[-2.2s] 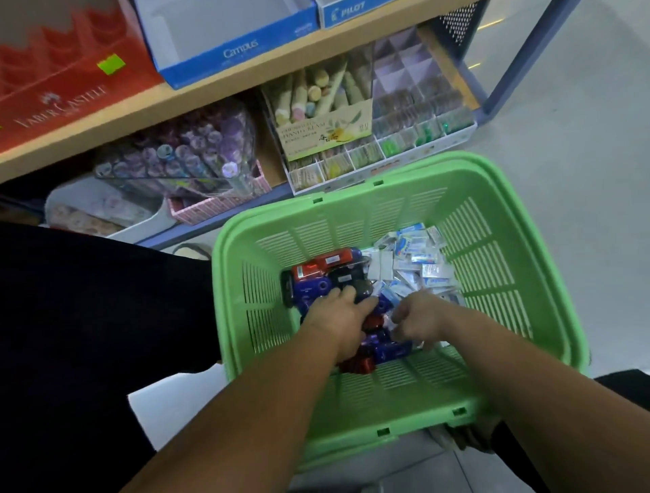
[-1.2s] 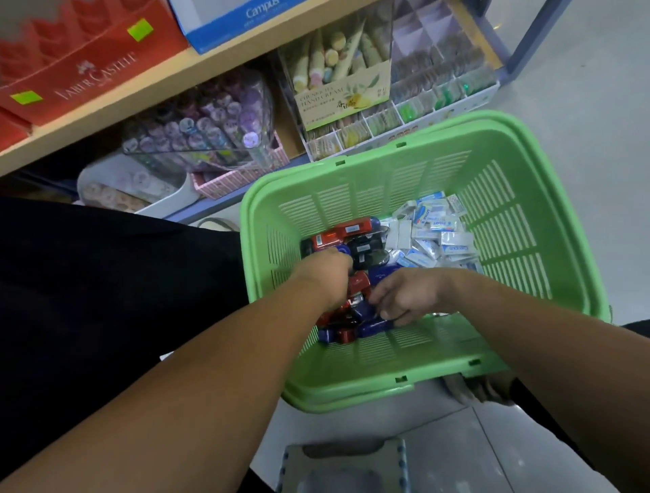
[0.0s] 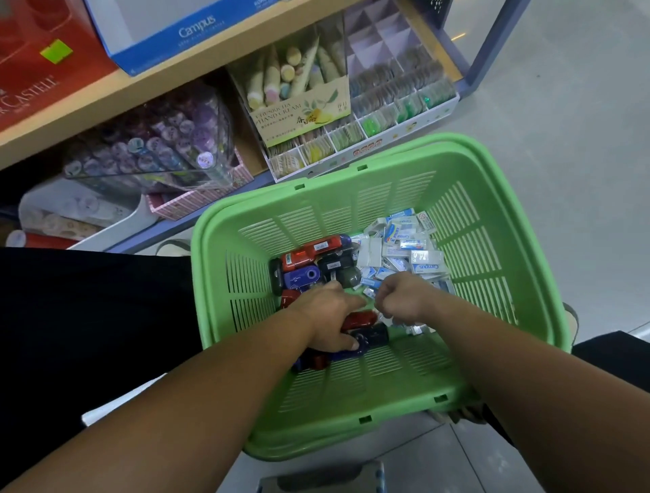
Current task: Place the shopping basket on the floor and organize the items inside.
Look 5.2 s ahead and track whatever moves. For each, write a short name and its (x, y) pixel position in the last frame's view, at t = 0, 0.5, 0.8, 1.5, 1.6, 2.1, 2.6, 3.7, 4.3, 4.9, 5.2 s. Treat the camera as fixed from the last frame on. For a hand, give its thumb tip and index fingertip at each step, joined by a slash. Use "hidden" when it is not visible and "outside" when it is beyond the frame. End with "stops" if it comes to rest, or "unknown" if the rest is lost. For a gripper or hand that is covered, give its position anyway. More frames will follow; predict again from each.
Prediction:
left hand: (359, 345)/(360, 311) (327, 317)/(331, 318) (297, 305)/(297, 296) (289, 275)/(298, 270) (292, 267)/(302, 260) (341, 280)/(358, 238) (351, 290)/(348, 254) (280, 327)/(303, 304) (302, 293)/(305, 280) (315, 286)/(305, 269) (304, 274)/(299, 264)
right hand: (385, 305)/(378, 307) (365, 333)/(356, 325) (358, 351)/(366, 338) (320, 337)/(314, 326) (313, 331)/(302, 318) (370, 267)/(366, 251) (365, 274)/(363, 257) (340, 300)/(324, 279) (356, 299)/(350, 282) (366, 278)/(361, 271) (334, 269)/(340, 265)

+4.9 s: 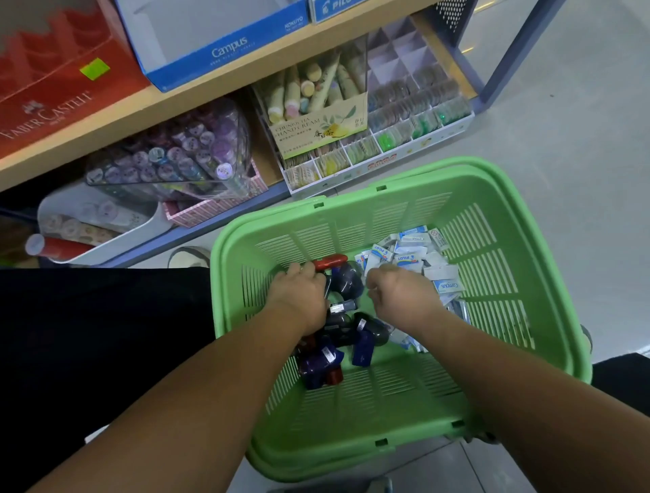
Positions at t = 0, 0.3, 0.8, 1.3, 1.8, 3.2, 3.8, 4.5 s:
pile of white and blue erasers: (418, 272) (413, 272) (413, 272) (413, 272) (413, 272) (416, 272) (407, 298) (410, 274)
left hand: (328, 298)/(317, 280) (317, 285)/(311, 275) (331, 282)/(320, 274) (323, 296)/(327, 280) (327, 263)/(332, 255) (352, 331)/(350, 317) (341, 329)/(334, 312) (363, 337)/(358, 336)
right hand: (379, 292)/(373, 284) (348, 282)/(353, 278) (359, 278)/(364, 288) (355, 281)/(351, 281) (342, 273)/(337, 284) (371, 300)/(370, 278) (402, 271)/(397, 255) (384, 316)/(367, 304)

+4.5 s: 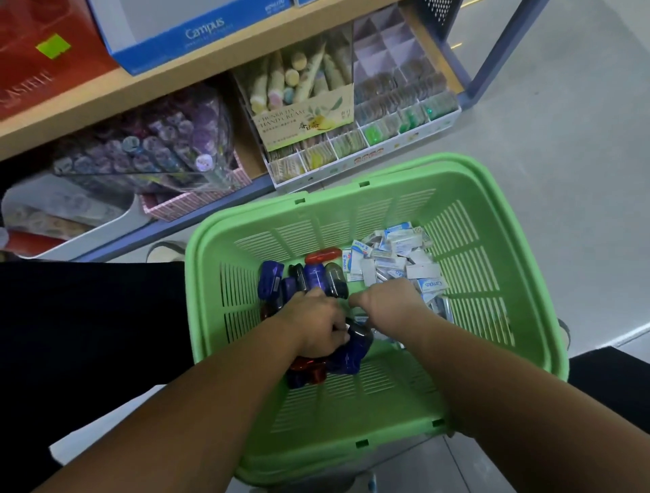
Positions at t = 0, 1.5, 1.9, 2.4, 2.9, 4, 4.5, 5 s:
pile of white and blue erasers: (396, 269) (400, 278) (400, 292) (399, 280) (396, 284) (401, 278) stops
left hand: (348, 334)/(343, 333) (331, 337)/(330, 320) (322, 318)/(323, 310) (344, 310)/(347, 303) (368, 329)/(367, 313) (318, 297)/(323, 287) (334, 294)/(349, 257) (339, 298)/(349, 266)
right hand: (370, 312)/(353, 300) (375, 324)/(385, 297) (426, 256)/(405, 222) (376, 277)/(375, 251) (397, 299)/(397, 281) (347, 323)/(350, 318) (359, 263)/(352, 252) (352, 321)/(356, 311)

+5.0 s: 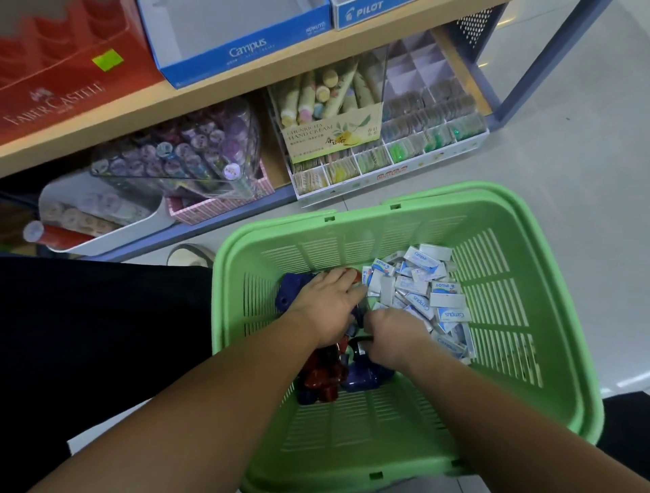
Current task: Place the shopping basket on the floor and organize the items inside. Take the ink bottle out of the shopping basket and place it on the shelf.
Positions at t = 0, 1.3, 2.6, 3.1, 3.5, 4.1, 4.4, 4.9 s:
black ink bottle: (364, 344) (370, 312) (393, 264) (238, 121) outside outside outside outside
black ink bottle: hidden (347, 300) (357, 293) (188, 168) outside outside outside outside
red ink bottle: hidden hidden (316, 322) (169, 244) outside outside outside outside
left hand: (353, 314)/(366, 282) (337, 297)/(328, 286) (350, 294)/(330, 300) (174, 171)/(148, 196) outside outside outside outside
right hand: (366, 339)/(369, 328) (372, 309)/(370, 309) (396, 270)/(398, 269) (247, 127)/(232, 134) outside outside outside outside

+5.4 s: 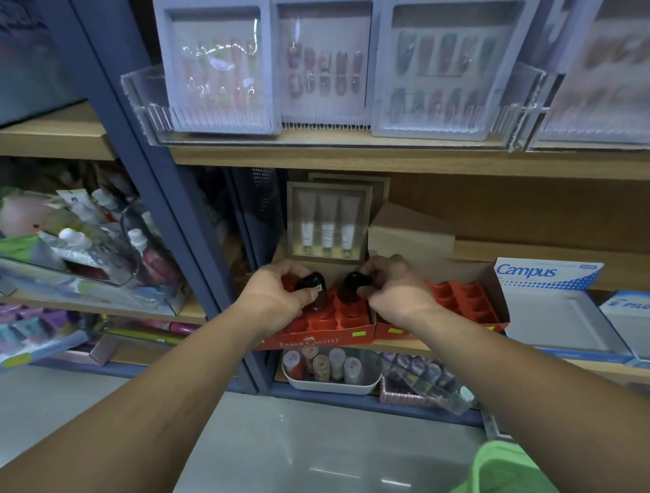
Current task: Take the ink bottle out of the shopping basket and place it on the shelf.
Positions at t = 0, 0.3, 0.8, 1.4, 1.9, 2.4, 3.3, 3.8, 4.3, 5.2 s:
red ink bottle: (289, 283) (291, 282) (303, 281) (319, 281) (347, 288) (354, 297) stops
left hand: (319, 287)/(313, 275) (319, 289)/(316, 273) (322, 287)/(322, 266) (333, 291)/(332, 273) (351, 294)/(352, 271) (355, 298)/(356, 283) outside outside outside outside
right hand: (362, 289)/(358, 276) (356, 289)/(348, 272) (350, 318)/(362, 291) (340, 322)/(360, 315) (391, 322)/(396, 299) (431, 376)/(432, 343) outside outside outside outside

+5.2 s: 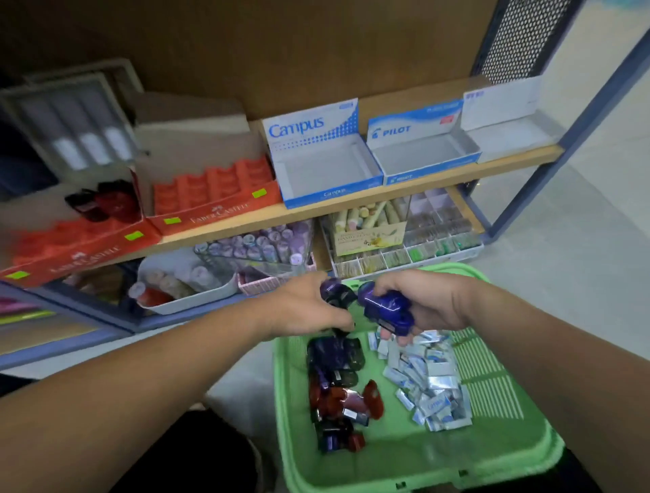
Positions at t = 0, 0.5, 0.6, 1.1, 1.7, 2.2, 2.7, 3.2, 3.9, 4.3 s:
blue ink bottle: (382, 303) (175, 190) (124, 182) (99, 189) (109, 204) hidden hidden hidden (115, 211) (115, 211)
blue ink bottle: (394, 319) (194, 223) (155, 222) (126, 180) (115, 182) (105, 185) (192, 180) (185, 144) (163, 154) (177, 151)
black ink bottle: (343, 297) (127, 221) (96, 224) (33, 229) (35, 223) (59, 203) (130, 165) (150, 164) (154, 175) (157, 169)
purple-blue ink bottle: (330, 290) (92, 206) (59, 207) (6, 219) outside (1, 198) (76, 186) (78, 171) (44, 166) (81, 160)
black ink bottle: hidden (105, 256) (71, 258) hidden hidden (31, 233) (99, 194) (100, 179) (94, 180) (114, 171)
left hand: (356, 325)/(344, 305) (145, 215)/(143, 214) (111, 217)/(107, 215) (53, 226)/(47, 217) (44, 209)/(42, 206) (44, 187)/(49, 187) (129, 211)/(126, 182) (119, 194)/(106, 165) (84, 176)/(71, 160) (105, 167)/(97, 144)
right hand: (373, 296)/(368, 305) (144, 177)/(152, 195) (107, 177)/(114, 194) (93, 195)/(109, 175) (94, 207)/(88, 186) (66, 200)/(74, 181) (143, 167)/(151, 155) (160, 153)/(159, 138) (152, 162)/(140, 152) (160, 163)/(145, 138)

